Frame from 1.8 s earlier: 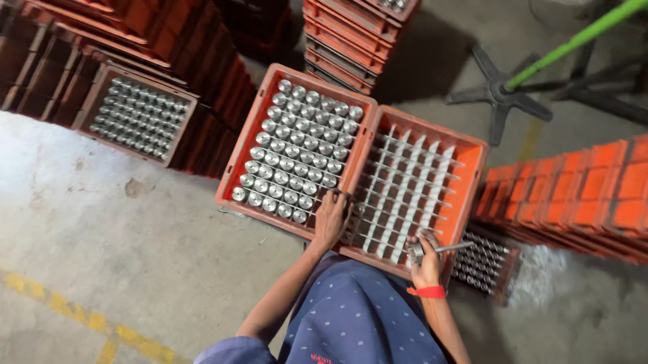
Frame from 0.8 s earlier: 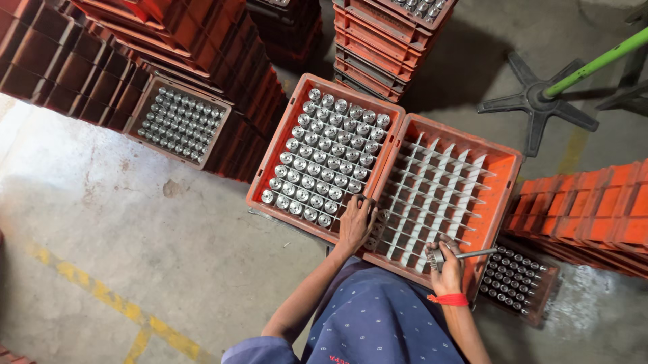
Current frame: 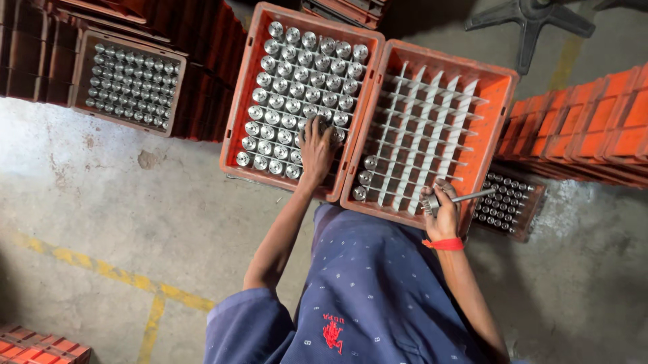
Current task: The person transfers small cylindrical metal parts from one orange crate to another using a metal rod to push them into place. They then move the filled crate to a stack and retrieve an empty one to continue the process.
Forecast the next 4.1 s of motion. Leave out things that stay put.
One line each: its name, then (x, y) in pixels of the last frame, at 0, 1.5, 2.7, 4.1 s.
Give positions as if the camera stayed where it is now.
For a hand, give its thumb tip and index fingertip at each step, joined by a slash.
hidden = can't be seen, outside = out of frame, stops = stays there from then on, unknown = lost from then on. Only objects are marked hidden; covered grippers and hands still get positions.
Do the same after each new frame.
metal rod tool with cylindrical head: (449, 200) (462, 202) (431, 201) (444, 219)
small shiny metal cylinder: (336, 134) (366, 198) hidden (376, 197)
small shiny metal cylinder: (340, 118) (340, 118) (370, 183) (380, 181)
left hand: (342, 140)/(333, 122) (360, 205)/(372, 190) (386, 189)/(379, 179) (355, 110)/(343, 87)
right hand: (436, 186)/(436, 182) (451, 188)/(454, 181) (415, 186)/(415, 178) (433, 204)/(434, 198)

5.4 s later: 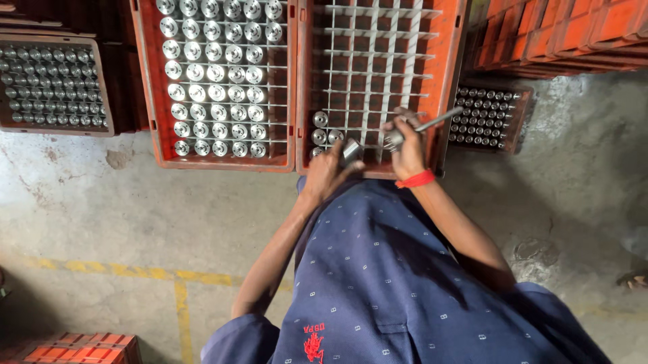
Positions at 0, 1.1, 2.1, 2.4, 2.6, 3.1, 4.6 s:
metal rod tool with cylindrical head: (413, 131) (419, 157) (432, 140) (435, 148) (430, 157) (420, 157) (430, 157)
small shiny metal cylinder: (350, 152) (339, 120) stops
small shiny metal cylinder: (256, 113) (231, 120) (361, 161) (353, 156) stops
small shiny metal cylinder: (257, 150) (257, 150) (257, 150) (257, 150) (259, 148) (235, 142) (355, 138)
small shiny metal cylinder: (257, 131) (257, 131) (257, 131) (257, 131) (257, 131) hidden (264, 147)
left hand: (358, 165)/(343, 140) (252, 133)/(245, 111) (366, 175)/(354, 150) (340, 173)/(354, 154) (287, 151)/(284, 140) (263, 149)/(245, 131) (280, 155)/(279, 148)
right hand: (397, 119)/(398, 111) (401, 142)/(402, 134) (414, 127)/(415, 118) (419, 134)/(420, 127) (417, 145)/(417, 137) (403, 143)/(401, 137) (418, 143)/(418, 137)

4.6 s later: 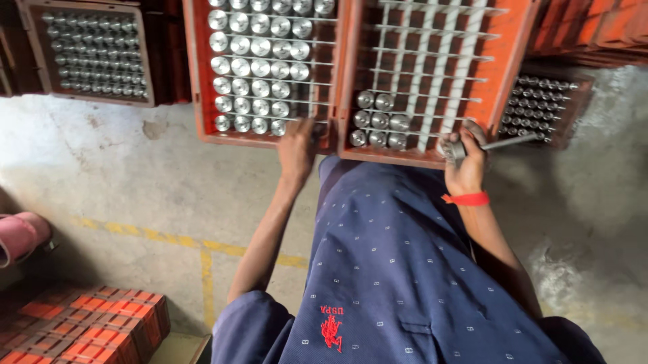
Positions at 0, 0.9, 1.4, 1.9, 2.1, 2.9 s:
metal rod tool with cylindrical head: (476, 148) (437, 136) (452, 140) (492, 134) (475, 134) (431, 142)
small shiny metal cylinder: (301, 126) (369, 141) (415, 160) (411, 143) stops
left hand: (315, 136)/(315, 128) (376, 146)/(375, 123) (422, 176)/(411, 156) (401, 146)/(409, 131) (362, 116)/(357, 103) (330, 107)/(327, 102)
right hand: (464, 132)/(465, 125) (416, 122)/(417, 112) (431, 128)/(430, 119) (477, 118)/(482, 110) (464, 116)/(466, 111) (426, 125)/(422, 117)

